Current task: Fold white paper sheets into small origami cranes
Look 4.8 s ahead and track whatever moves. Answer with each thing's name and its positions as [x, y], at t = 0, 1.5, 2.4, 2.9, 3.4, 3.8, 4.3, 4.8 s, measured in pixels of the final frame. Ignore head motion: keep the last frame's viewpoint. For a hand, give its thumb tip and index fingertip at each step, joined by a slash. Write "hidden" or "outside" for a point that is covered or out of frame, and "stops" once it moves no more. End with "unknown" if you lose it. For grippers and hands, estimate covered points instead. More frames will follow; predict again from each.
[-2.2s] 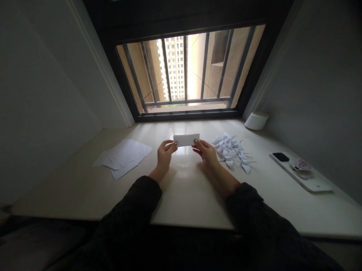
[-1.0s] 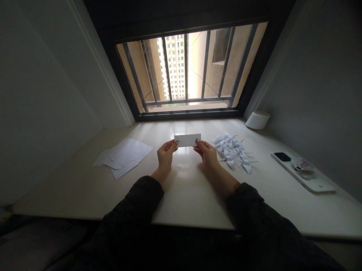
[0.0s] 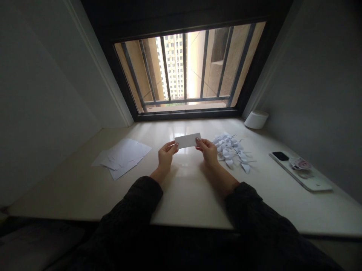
left hand: [178, 144]/[176, 141] [183, 147]/[181, 146] [181, 144]/[180, 139] [185, 148]/[184, 144] [185, 148]/[183, 145] [180, 146]/[178, 142] [181, 147]/[178, 144] [184, 149]/[183, 148]
right hand: [197, 139]/[197, 141] [184, 149]/[185, 152] [187, 147]/[190, 153] [188, 145]/[189, 149] [197, 139]/[196, 143] [199, 138]/[197, 137] [187, 151]/[188, 154] [186, 148]/[187, 154]

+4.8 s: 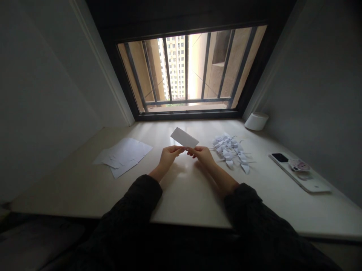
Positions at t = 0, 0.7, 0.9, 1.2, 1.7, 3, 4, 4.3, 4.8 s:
small white paper sheet: [184, 139] [184, 139] [183, 140] [182, 142] [181, 143] [185, 137] [187, 146] [182, 143] [187, 146]
left hand: [184, 148]/[184, 148] [183, 148]/[184, 148] [180, 145]/[181, 146] [176, 142]/[176, 143] [170, 139]/[171, 140] [173, 142]/[174, 145] [182, 147]/[182, 145] [184, 146]/[184, 145] [183, 149]/[182, 153]
right hand: [187, 148]/[188, 153] [183, 150]/[184, 157] [182, 152]/[183, 157] [181, 154]/[183, 158] [180, 155]/[182, 158] [197, 139]/[193, 145] [190, 145]/[190, 147] [186, 149]/[187, 150] [195, 141]/[195, 143]

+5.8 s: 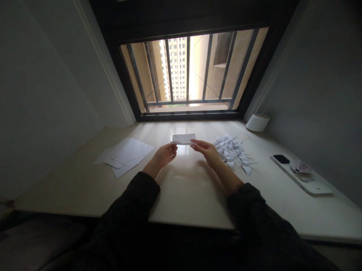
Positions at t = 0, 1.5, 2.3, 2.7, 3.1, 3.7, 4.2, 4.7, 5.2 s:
small white paper sheet: [184, 139] [186, 145] [187, 149] [186, 145] [189, 145] [186, 146] [190, 140] [188, 141] [187, 142]
left hand: [174, 144]/[175, 145] [183, 145]/[179, 135] [185, 148]/[184, 143] [182, 145]/[181, 141] [184, 146]/[183, 141] [182, 145]/[181, 141] [186, 146]/[185, 146] stops
right hand: [193, 146]/[192, 141] [195, 143]/[196, 139] [194, 144]/[195, 140] [187, 149]/[188, 151] [187, 148]/[189, 153] [187, 151]/[188, 155] [191, 146]/[193, 152] [196, 143]/[196, 146] [200, 142]/[199, 145]

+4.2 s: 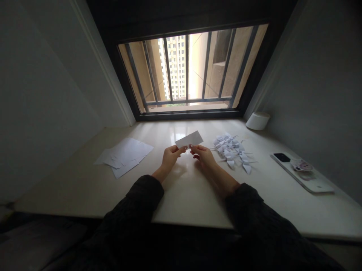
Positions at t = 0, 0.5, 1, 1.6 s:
right hand: [190, 145]/[192, 152] [195, 143]/[195, 146] [199, 142]/[198, 144] [187, 153]/[188, 156]

